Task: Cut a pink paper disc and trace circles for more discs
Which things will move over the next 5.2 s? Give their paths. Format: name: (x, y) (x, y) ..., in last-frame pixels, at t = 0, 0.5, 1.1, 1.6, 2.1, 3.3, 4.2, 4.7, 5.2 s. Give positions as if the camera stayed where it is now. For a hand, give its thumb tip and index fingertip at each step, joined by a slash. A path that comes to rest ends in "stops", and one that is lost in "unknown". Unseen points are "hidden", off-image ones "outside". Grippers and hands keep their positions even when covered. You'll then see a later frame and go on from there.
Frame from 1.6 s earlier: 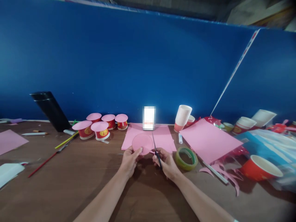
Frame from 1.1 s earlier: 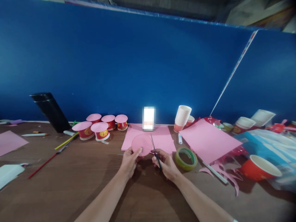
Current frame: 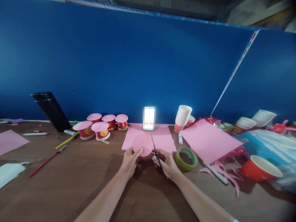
pink paper disc: (143, 145) (142, 145) (141, 146) (142, 146) (142, 147) (141, 146) (144, 146) (142, 149) (142, 151)

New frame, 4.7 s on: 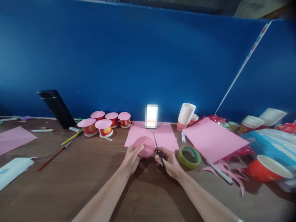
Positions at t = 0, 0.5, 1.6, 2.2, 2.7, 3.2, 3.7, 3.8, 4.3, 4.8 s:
pink paper disc: (145, 147) (145, 148) (144, 149) (140, 140) (138, 138) (136, 133) (141, 135) (142, 136) (146, 138) (146, 139)
black-handled scissors: (158, 150) (157, 152) (157, 151) (166, 146) (158, 150) (155, 154) stops
left hand: (144, 145)/(145, 143) (145, 145)/(145, 143) (145, 146)/(145, 143) (139, 142)/(136, 141) (137, 141)/(134, 142) (133, 139)/(131, 140) (138, 141)/(136, 142) (138, 141)/(137, 142) (141, 143)/(140, 143) (142, 143)/(140, 144)
right hand: (156, 156)/(154, 151) (154, 158)/(152, 152) (155, 157)/(152, 153) (161, 151)/(167, 150) (157, 157)/(161, 151) (151, 162)/(152, 154) (151, 165)/(149, 157) stops

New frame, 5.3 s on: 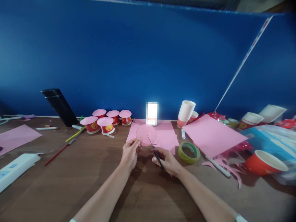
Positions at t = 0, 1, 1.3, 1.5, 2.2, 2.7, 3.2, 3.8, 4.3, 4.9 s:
pink paper disc: (146, 135) (146, 136) (146, 136) (146, 136) (146, 136) (144, 136) (125, 129) (131, 130) (157, 140) (166, 126)
black-handled scissors: (154, 150) (154, 150) (154, 151) (154, 150) (153, 150) (154, 155) (149, 159) (153, 169) (152, 174) (152, 174)
left hand: (142, 138)/(140, 140) (142, 138)/(140, 141) (142, 139)/(140, 141) (142, 139)/(140, 141) (142, 139)/(140, 141) (138, 137)/(137, 140) (122, 134)/(119, 134) (129, 135)/(126, 134) (151, 149)/(152, 147) (148, 147)/(146, 138)
right hand: (152, 161)/(149, 152) (151, 159)/(149, 152) (151, 159)/(149, 153) (150, 159)/(149, 153) (151, 158)/(150, 154) (150, 162)/(151, 152) (153, 167)/(151, 156) (163, 185)/(153, 172) (159, 158)/(155, 144) (171, 128)/(169, 127)

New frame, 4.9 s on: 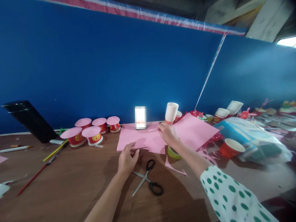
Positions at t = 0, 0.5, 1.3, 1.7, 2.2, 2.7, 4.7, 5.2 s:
thin pink paper trimmings: hidden (162, 147) (149, 149) (158, 142) (160, 146) (147, 150) (197, 144) hidden
right hand: (160, 130)/(157, 129) (162, 147)/(161, 141) (149, 151)/(151, 149) (160, 146)/(156, 142) (164, 146)/(161, 147) (152, 152)/(147, 146) (200, 141)/(197, 139) unknown

